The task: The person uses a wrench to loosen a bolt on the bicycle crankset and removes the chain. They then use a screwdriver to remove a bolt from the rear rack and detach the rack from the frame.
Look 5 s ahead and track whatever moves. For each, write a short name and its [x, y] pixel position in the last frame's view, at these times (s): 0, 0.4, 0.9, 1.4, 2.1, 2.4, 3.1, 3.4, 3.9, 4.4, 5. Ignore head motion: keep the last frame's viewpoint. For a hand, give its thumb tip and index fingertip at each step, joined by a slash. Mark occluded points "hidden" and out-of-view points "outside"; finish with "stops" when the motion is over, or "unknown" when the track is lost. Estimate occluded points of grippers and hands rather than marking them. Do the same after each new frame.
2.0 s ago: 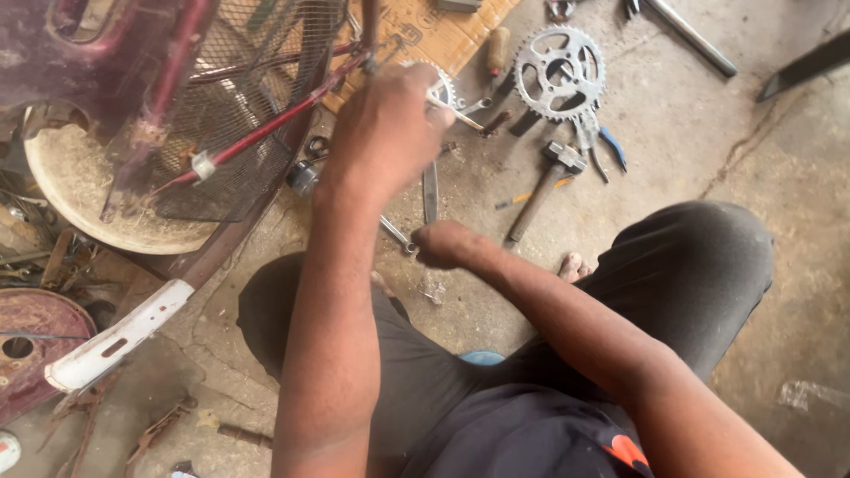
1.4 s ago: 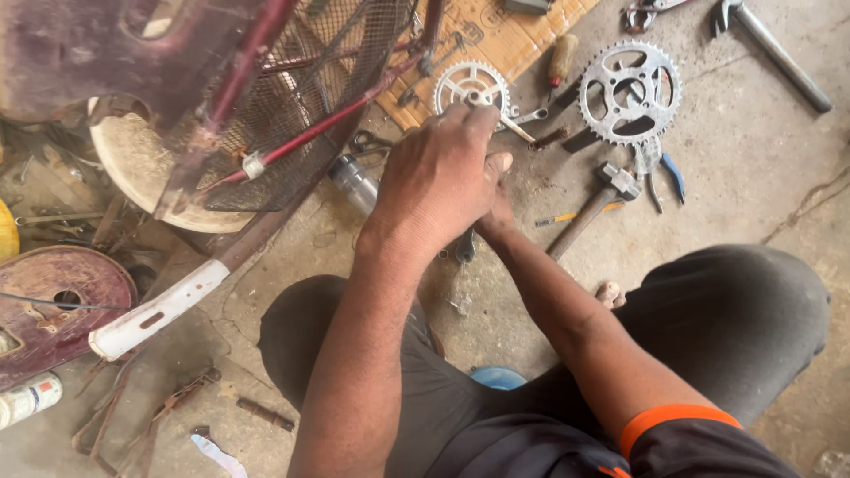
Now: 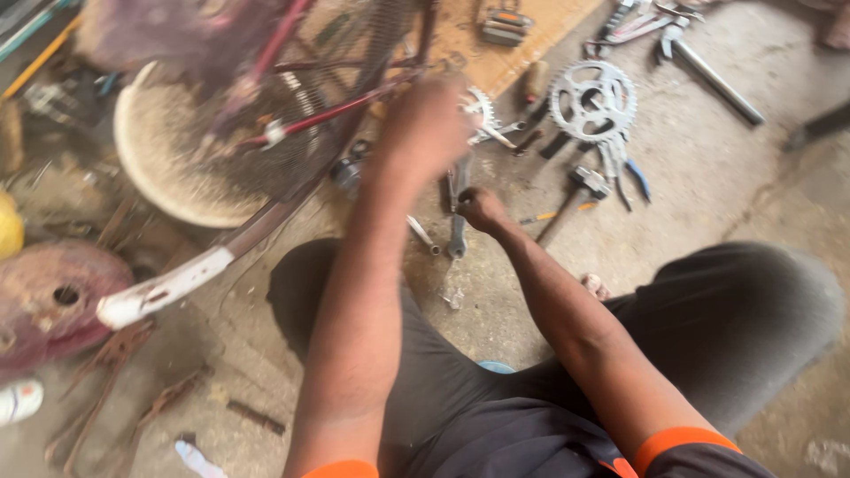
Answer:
left hand: [474, 117]/[460, 94] [468, 117]/[461, 100] [464, 112]/[453, 80] [478, 112]/[467, 101] [462, 110]/[453, 90] [438, 102]/[422, 61] [503, 85]/[491, 53] [504, 79]/[495, 45] [485, 45]/[471, 23] [488, 58]/[468, 53] [437, 85]/[429, 70]
right hand: [452, 206]/[454, 195] [458, 227]/[458, 218] [456, 221]/[457, 213] [446, 211]/[446, 201] [463, 82]/[439, 83] [435, 68]/[427, 66] [514, 28]/[511, 18] [521, 5]/[519, 1] outside outside outside

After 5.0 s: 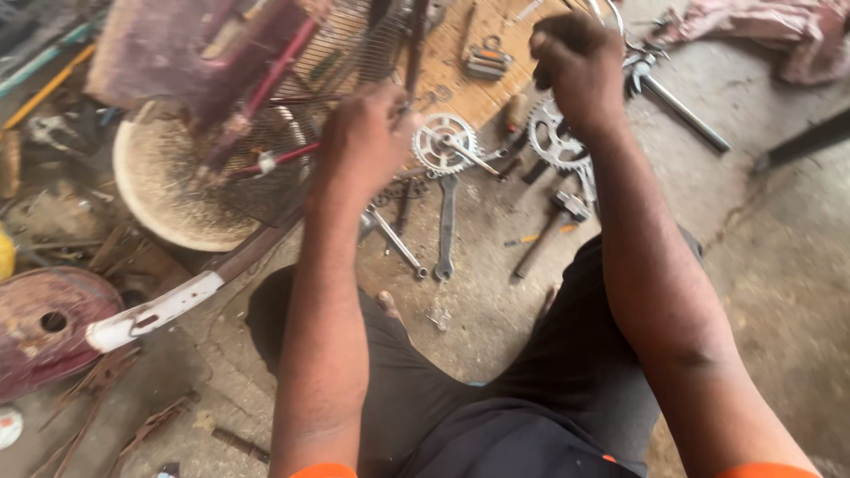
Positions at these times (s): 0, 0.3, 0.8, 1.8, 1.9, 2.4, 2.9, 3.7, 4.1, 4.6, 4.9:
blue and black plastic spool stool: [476, 382] [476, 382] [476, 382] [476, 382] [468, 385] [503, 410] [466, 267] [484, 76] stops
left hand: [414, 122]/[407, 108] [425, 130]/[415, 110] [464, 135]/[444, 108] [474, 198]/[459, 196] [481, 192]/[467, 182] [485, 240]/[473, 231] [336, 286]/[328, 284] [268, 240]/[246, 222] [13, 228]/outside outside unknown
right hand: [538, 37]/[537, 34] [639, 18]/[635, 30] [767, 34]/[746, 51] [427, 250]/[414, 244] [433, 299]/[419, 292] [430, 332]/[426, 320] [445, 203]/[457, 207] [277, 49]/[294, 80] outside outside unknown

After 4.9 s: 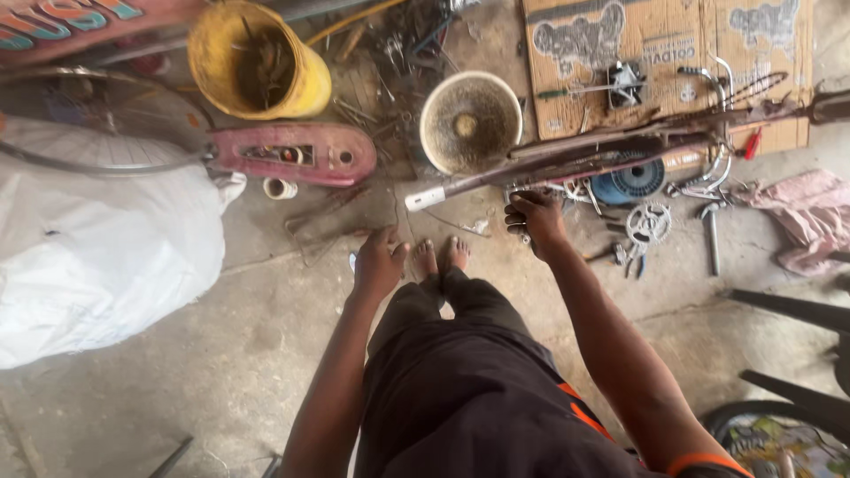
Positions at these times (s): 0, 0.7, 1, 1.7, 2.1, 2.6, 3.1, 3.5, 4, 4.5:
left hand: [413, 241]/[399, 219] [355, 241]/[344, 222] [307, 200]/[297, 184] [242, 167]/[239, 165] [270, 76]/[262, 68] outside outside outside outside outside
right hand: [505, 180]/[502, 181] [486, 137]/[481, 138] [498, 104]/[496, 104] [541, 102]/[539, 107] [625, 46]/[624, 51] [644, 7]/[638, 12] [655, 90]/[648, 97] [634, 41]/[617, 37] outside outside

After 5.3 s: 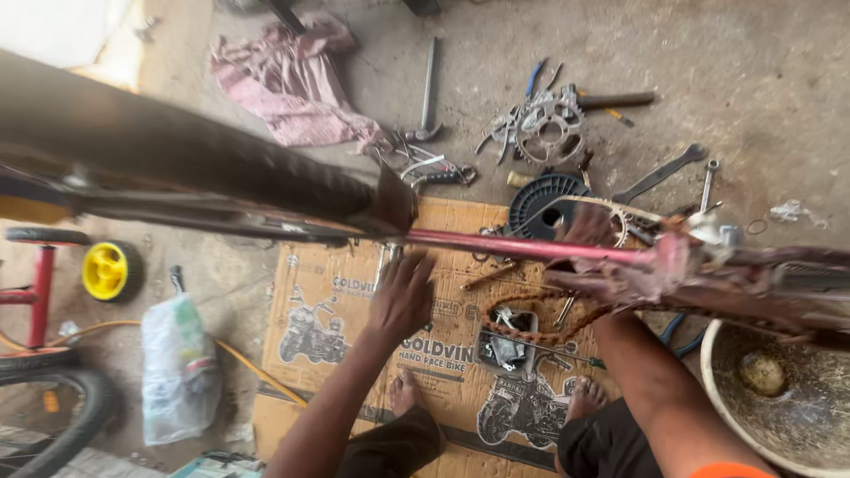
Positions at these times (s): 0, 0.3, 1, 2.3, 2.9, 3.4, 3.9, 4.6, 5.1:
blue and black plastic spool stool: [550, 210] [550, 210] [528, 260] hidden [523, 428] stops
red screwdriver: [341, 223] [341, 223] [341, 223] [341, 223] [341, 223] [355, 238] [354, 239] [341, 238] [381, 323]
left hand: [430, 280]/[433, 253] [481, 238]/[484, 208] [491, 225]/[486, 216] [456, 259]/[450, 219] [344, 247]/[323, 229] [362, 265]/[355, 267] [366, 266]/[349, 265] [342, 273]/[342, 268] [364, 294]/[366, 295]
right hand: [552, 223]/[564, 220] [547, 197]/[560, 199] [548, 264]/[558, 255] [506, 462]/[496, 452] [437, 396]/[435, 378] [434, 337]/[436, 320] [478, 337]/[481, 317] [491, 333]/[497, 311] [576, 385]/[587, 352]

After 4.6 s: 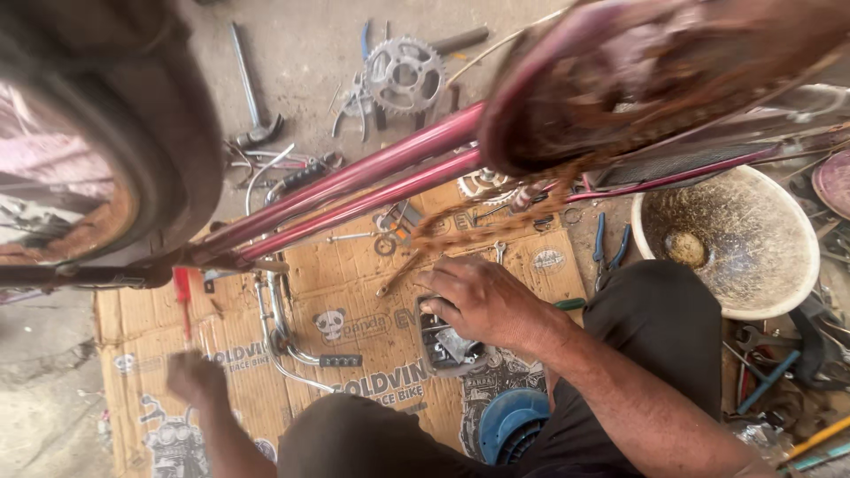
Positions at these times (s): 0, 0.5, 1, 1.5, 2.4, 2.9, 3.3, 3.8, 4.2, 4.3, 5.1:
red screwdriver: [183, 300] [377, 375] outside outside outside outside outside outside outside outside outside
left hand: [199, 344]/[196, 337] [190, 316]/[198, 319] outside [838, 127]/[804, 121] [846, 122]/[815, 135] [849, 117]/[805, 150] [849, 115]/[802, 159] outside/[789, 162] outside/[800, 151] outside/[803, 151] outside/[820, 154]
right hand: [425, 314]/[422, 282] [559, 311]/[553, 261] [825, 284]/[845, 251] outside outside outside outside outside outside outside outside

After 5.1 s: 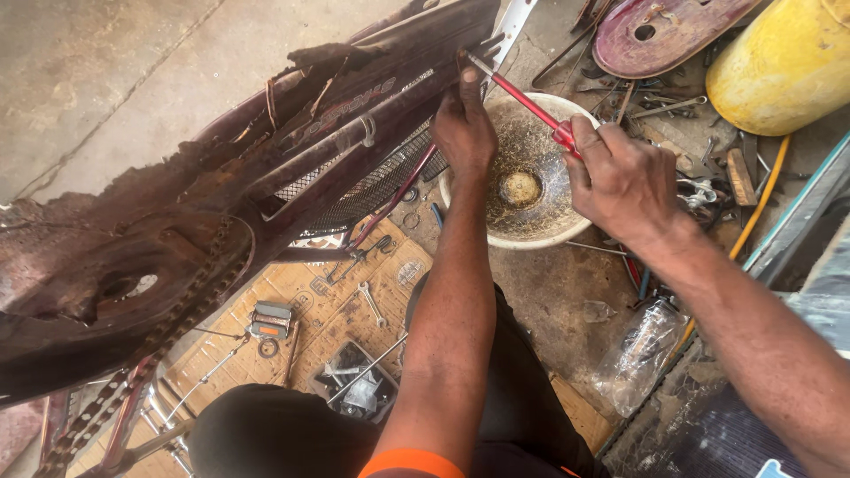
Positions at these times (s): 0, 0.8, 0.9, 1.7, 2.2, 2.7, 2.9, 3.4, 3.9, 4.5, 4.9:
red screwdriver: [545, 119] [543, 139] [546, 139] [546, 115] [548, 119] [553, 135] [545, 118] [553, 108] [553, 128] [554, 123] [548, 131]
right hand: [566, 157]/[571, 124] [568, 158]/[560, 153] [570, 165]/[563, 157] [564, 151]/[571, 120] [570, 146]/[580, 125] [585, 138]/[566, 155] [569, 148]/[576, 132] [574, 134]/[583, 105] [572, 153]/[560, 146] [588, 129]/[593, 121] [570, 161]/[561, 146]

